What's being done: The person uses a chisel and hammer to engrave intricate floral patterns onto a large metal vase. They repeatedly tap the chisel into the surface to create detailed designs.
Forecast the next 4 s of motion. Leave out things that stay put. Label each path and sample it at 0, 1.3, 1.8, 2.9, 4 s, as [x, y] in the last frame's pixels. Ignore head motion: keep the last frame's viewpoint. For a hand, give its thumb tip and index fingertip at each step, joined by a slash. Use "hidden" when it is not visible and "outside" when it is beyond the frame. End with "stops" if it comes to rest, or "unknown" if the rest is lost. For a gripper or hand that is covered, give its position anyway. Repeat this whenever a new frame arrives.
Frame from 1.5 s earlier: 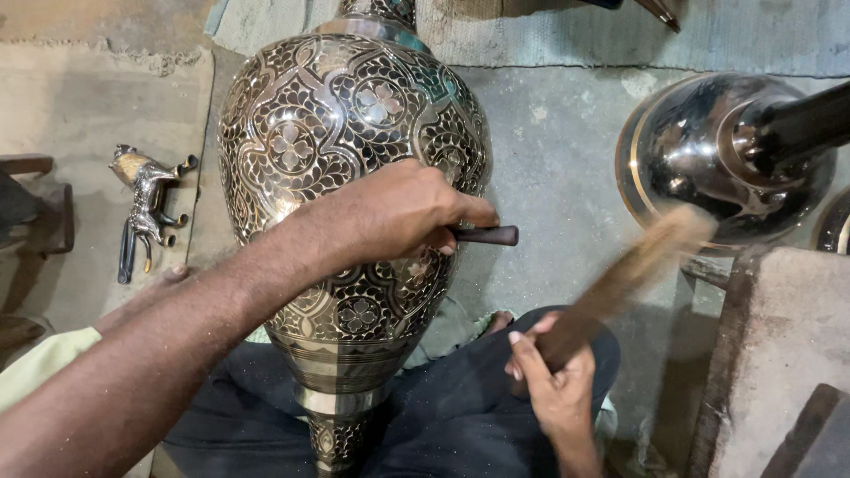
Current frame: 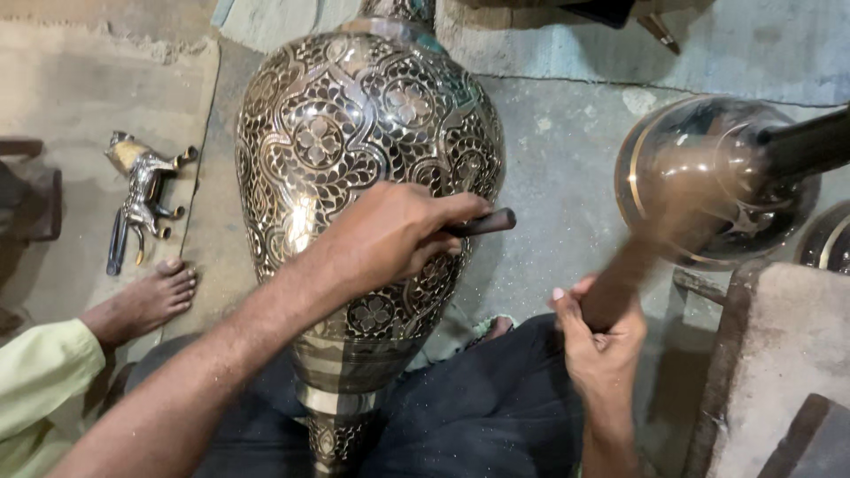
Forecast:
dark metal chisel: [483, 223] [506, 230] [499, 227] [496, 225] [485, 221]
wooden stick mallet: [637, 259] [545, 255] [577, 269] [636, 257] [606, 248]
left hand: [462, 240]/[481, 211] [483, 237]/[517, 219] [475, 238]/[506, 221] [469, 231]/[503, 214] [464, 232]/[486, 208]
right hand: [556, 293]/[575, 287] [522, 320]/[535, 306] [534, 317]/[547, 309] [552, 306]/[567, 300] [565, 287]/[589, 275]

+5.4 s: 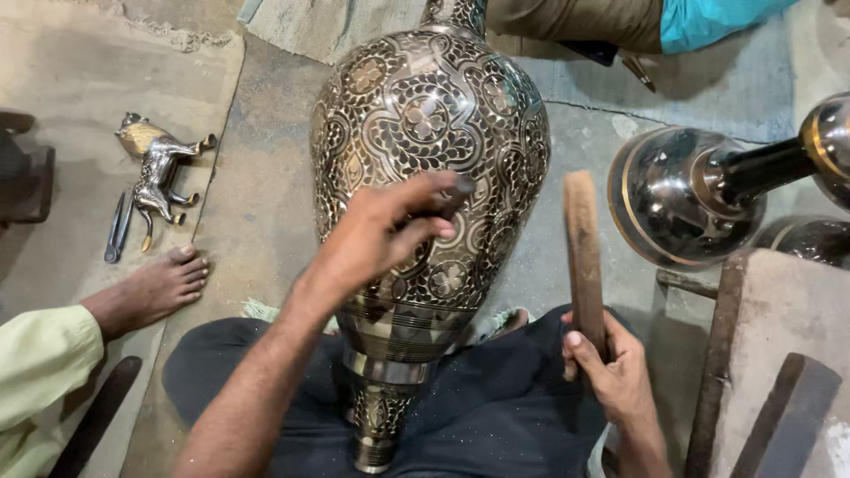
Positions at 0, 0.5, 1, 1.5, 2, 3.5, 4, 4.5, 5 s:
dark metal chisel: [452, 195] [453, 198] [456, 201] [458, 206] [461, 216] [481, 228] [484, 235] [484, 239] [486, 256]
wooden stick mallet: [584, 272] [568, 236] [632, 157] [568, 185] [550, 212] [626, 240] [641, 244] [571, 256] [686, 268]
left hand: [446, 226]/[461, 178] [445, 226]/[449, 178] [439, 226]/[450, 180] [451, 233]/[451, 184] [455, 236]/[467, 205] [468, 255]/[481, 213] [467, 259]/[487, 219] [459, 259]/[488, 230] [446, 262]/[497, 233]
right hand: [566, 336]/[565, 323] [602, 309]/[613, 263] [616, 271]/[633, 231] [617, 261]/[626, 237] [614, 254]/[624, 237] [611, 292]/[620, 277] [594, 295]/[610, 288] [600, 303]/[614, 294] [590, 304]/[604, 302]

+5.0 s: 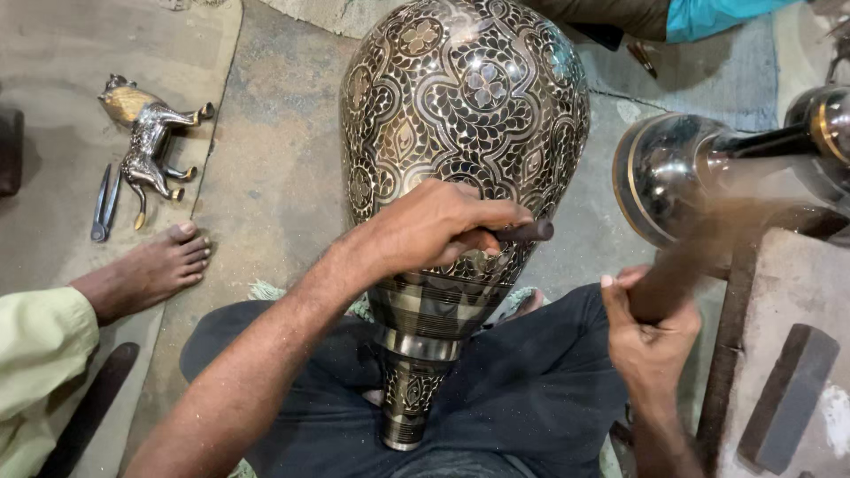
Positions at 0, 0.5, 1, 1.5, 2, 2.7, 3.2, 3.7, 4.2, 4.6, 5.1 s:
dark metal chisel: [522, 232] [515, 241] [518, 241] [512, 247] [509, 254] [507, 180] [506, 179] [504, 179] [510, 187] [515, 192] [511, 200]
wooden stick mallet: [704, 246] [585, 258] [713, 269] [588, 269] [702, 298] [580, 253] [620, 191] [649, 165] [620, 180] [642, 189] [580, 203]
left hand: [479, 239]/[536, 209] [467, 242]/[531, 219] [470, 251]/[525, 229] [460, 253]/[523, 234] [480, 260]/[522, 240] [496, 208]/[508, 164] [497, 209]/[508, 160] [494, 206]/[506, 160] [506, 217]/[513, 168] [500, 220]/[514, 172] [504, 223]/[516, 192]
right hand: [610, 281]/[624, 279] [599, 295]/[615, 290] [596, 298]/[614, 292] [595, 298]/[615, 295] [590, 302]/[608, 305] [573, 320]/[582, 296] [624, 273]/[636, 241] [648, 254]/[664, 231] [636, 237]/[652, 228] [628, 233]/[648, 227] [618, 246]/[631, 233]

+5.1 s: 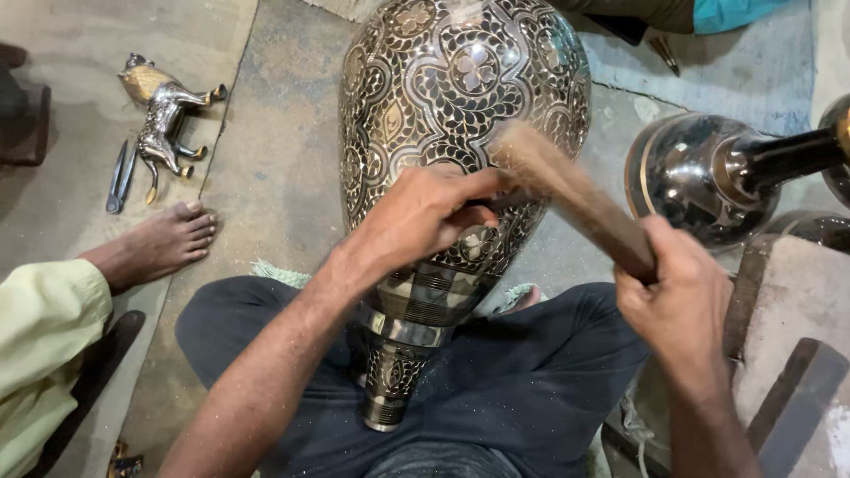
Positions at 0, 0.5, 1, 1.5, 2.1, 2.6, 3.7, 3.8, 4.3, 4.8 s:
dark metal chisel: [507, 197] [512, 202] [510, 210] [513, 219] [512, 226] [510, 229] [506, 233] [498, 231] [483, 209] [383, 139]
wooden stick mallet: [580, 203] [666, 201] [584, 219] [722, 218] [722, 229] [583, 240] [675, 258] [573, 247] [609, 250] [612, 75]
left hand: [498, 220]/[513, 189] [492, 223]/[516, 184] [491, 225]/[515, 199] [491, 236]/[521, 203] [469, 232]/[521, 208] [464, 233]/[518, 209] [474, 239]/[512, 220] [473, 239]/[523, 215] [446, 221]/[490, 213] [397, 165]/[376, 113]
right hand: [619, 249]/[632, 236] [605, 264]/[624, 259] [621, 263]/[639, 254] [609, 269]/[623, 265] [596, 277]/[613, 269] [596, 280]/[616, 273] [587, 283]/[605, 279] [588, 286]/[606, 279] [595, 291]/[613, 282] [620, 179]/[648, 146]

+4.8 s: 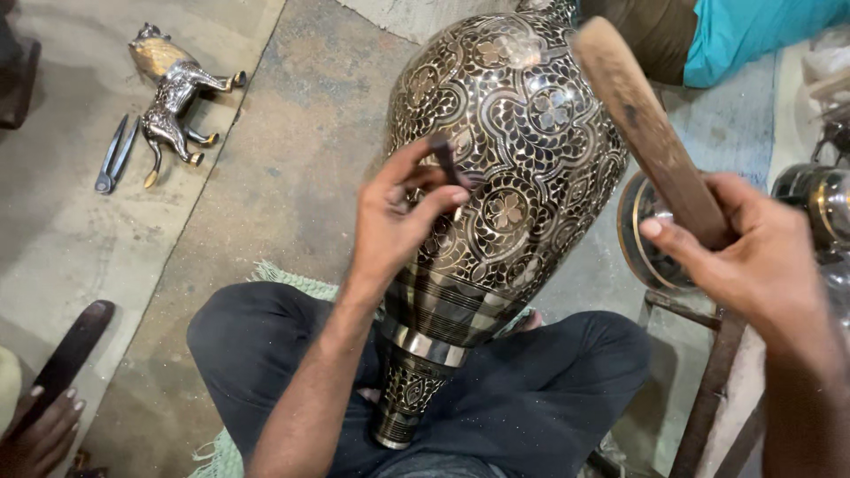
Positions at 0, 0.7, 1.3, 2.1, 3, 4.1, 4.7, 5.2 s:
dark metal chisel: [446, 163] [472, 172] [477, 179] [468, 183] [455, 205] [436, 203] [445, 205] [437, 233]
wooden stick mallet: [653, 139] [618, 108] [602, 160] [599, 120] [507, 166] [527, 113] [500, 160] [476, 176]
left hand: [457, 190]/[442, 138] [462, 196]/[465, 148] [471, 209]/[470, 160] [467, 212]/[462, 165] [461, 218]/[452, 195] [449, 214]/[441, 184] [451, 216]/[452, 203] [455, 234]/[446, 237]
right hand: [651, 230]/[674, 204] [638, 183]/[650, 155] [679, 197]/[672, 165] [641, 176]/[649, 150] [622, 175]/[610, 141] [606, 174]/[620, 140] [614, 179]/[603, 138] [592, 175]/[589, 141]

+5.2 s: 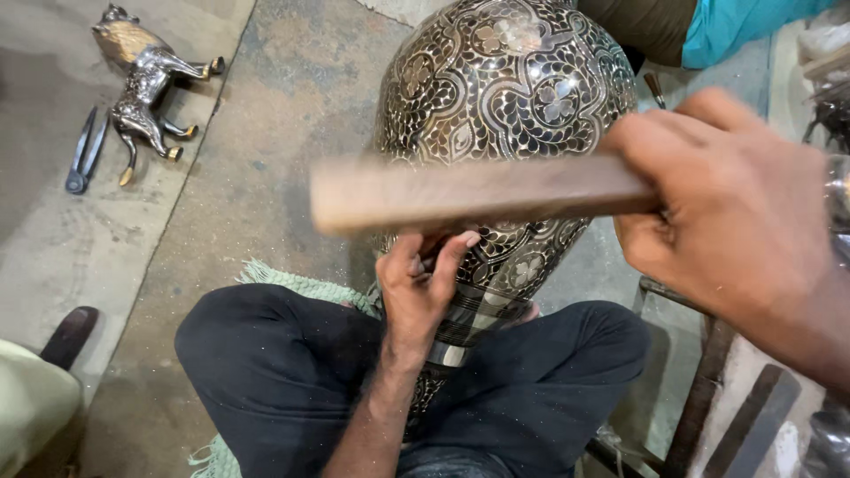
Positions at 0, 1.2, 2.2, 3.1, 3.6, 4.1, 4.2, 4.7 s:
dark metal chisel: [438, 236] [443, 228] hidden [466, 148] [499, 164] [504, 173] [501, 170] [492, 173]
wooden stick mallet: [491, 190] [495, 183] [459, 240] [627, 162] [611, 164] [619, 154] [652, 129] [600, 136]
left hand: [458, 238]/[448, 240] [462, 239]/[457, 225] [452, 254]/[447, 238] [471, 179]/[462, 127] [485, 193]/[494, 140] [495, 202]/[502, 153] [491, 201]/[499, 149] [488, 203]/[484, 148]
right hand: [624, 193]/[624, 156] [649, 206]/[639, 175] [624, 219]/[611, 201] [693, 223]/[709, 185] [688, 209]/[697, 172] [696, 192]/[709, 168] [702, 198]/[708, 171] [678, 184]/[697, 153]

